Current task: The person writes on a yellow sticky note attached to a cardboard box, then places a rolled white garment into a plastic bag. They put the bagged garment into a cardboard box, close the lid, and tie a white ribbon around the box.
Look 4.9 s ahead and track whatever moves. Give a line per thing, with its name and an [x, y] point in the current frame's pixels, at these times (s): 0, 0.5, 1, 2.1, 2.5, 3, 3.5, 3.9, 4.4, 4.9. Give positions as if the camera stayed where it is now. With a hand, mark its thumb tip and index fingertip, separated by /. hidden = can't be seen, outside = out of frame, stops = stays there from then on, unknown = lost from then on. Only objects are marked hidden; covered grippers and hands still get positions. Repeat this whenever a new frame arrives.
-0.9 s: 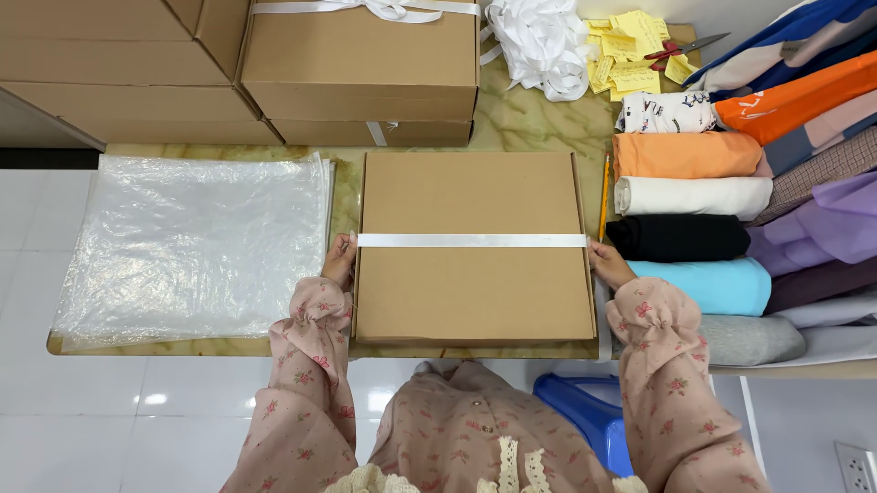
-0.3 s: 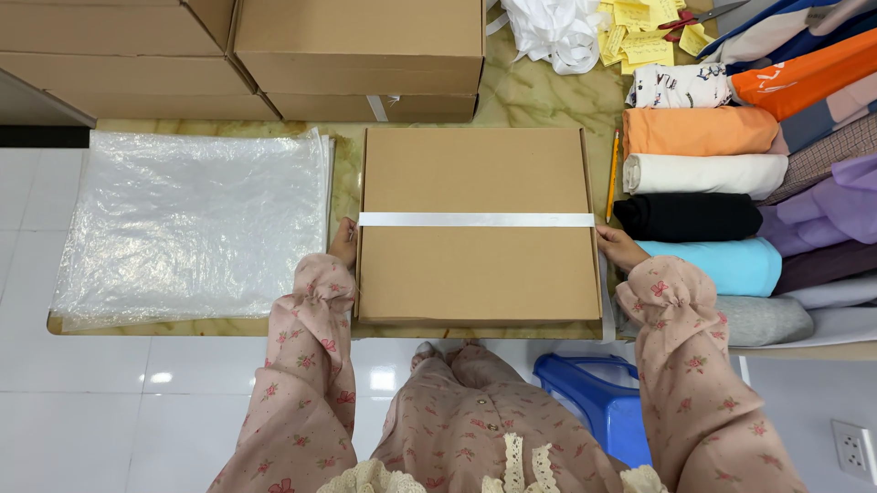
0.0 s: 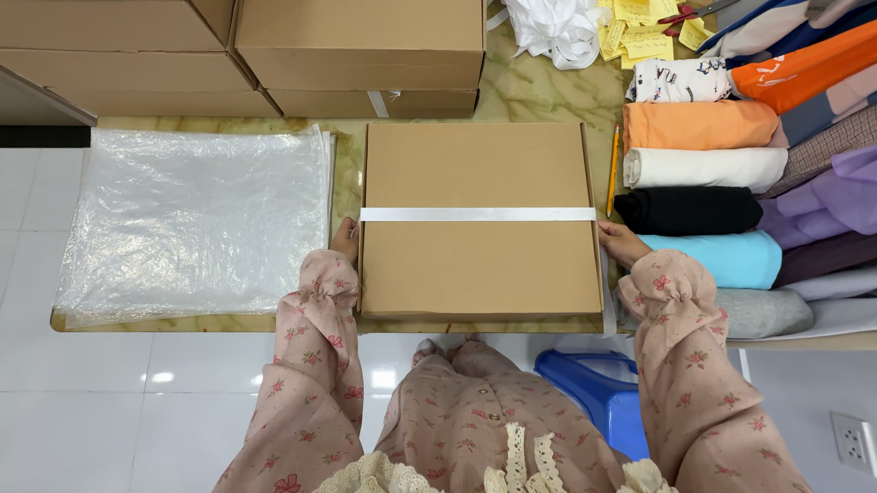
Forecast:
brown cardboard box: [478, 220] [479, 226] [487, 208] [482, 115] [476, 113] stops
white ribbon: [478, 214] [479, 216] [476, 164] [584, 203] [550, 212] [516, 187] [487, 169] [485, 177] stops
left hand: [361, 216]/[361, 226] [362, 221]/[364, 234] [341, 203]/[347, 216] [332, 169]/[340, 176] [358, 170]/[361, 169] [412, 169]/[415, 165] [469, 160]/[475, 159] [485, 175]/[488, 175] stops
right hand: [586, 223]/[577, 225] [587, 226]/[578, 225] [593, 204]/[581, 200] [610, 151]/[600, 157] [579, 158]/[572, 155] [532, 158]/[525, 153] [497, 158]/[488, 157] [483, 151]/[474, 153] [481, 158]/[476, 164] [487, 162]/[478, 164]

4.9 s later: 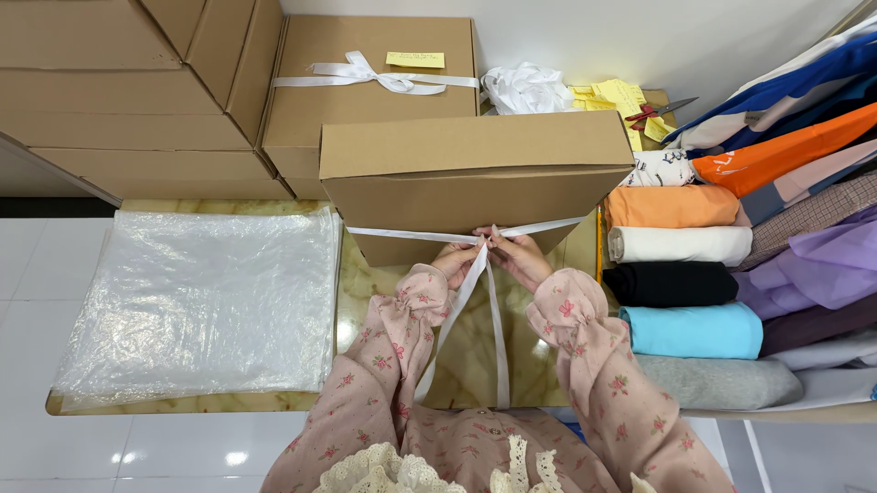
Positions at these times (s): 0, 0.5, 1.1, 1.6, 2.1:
left hand: [485, 240]/[488, 242] [498, 236]/[491, 246] [501, 227]/[493, 236] stops
right hand: [487, 226]/[479, 227] [473, 265]/[480, 259] [505, 305]/[494, 310] [561, 340]/[576, 337] [482, 261]/[509, 230]

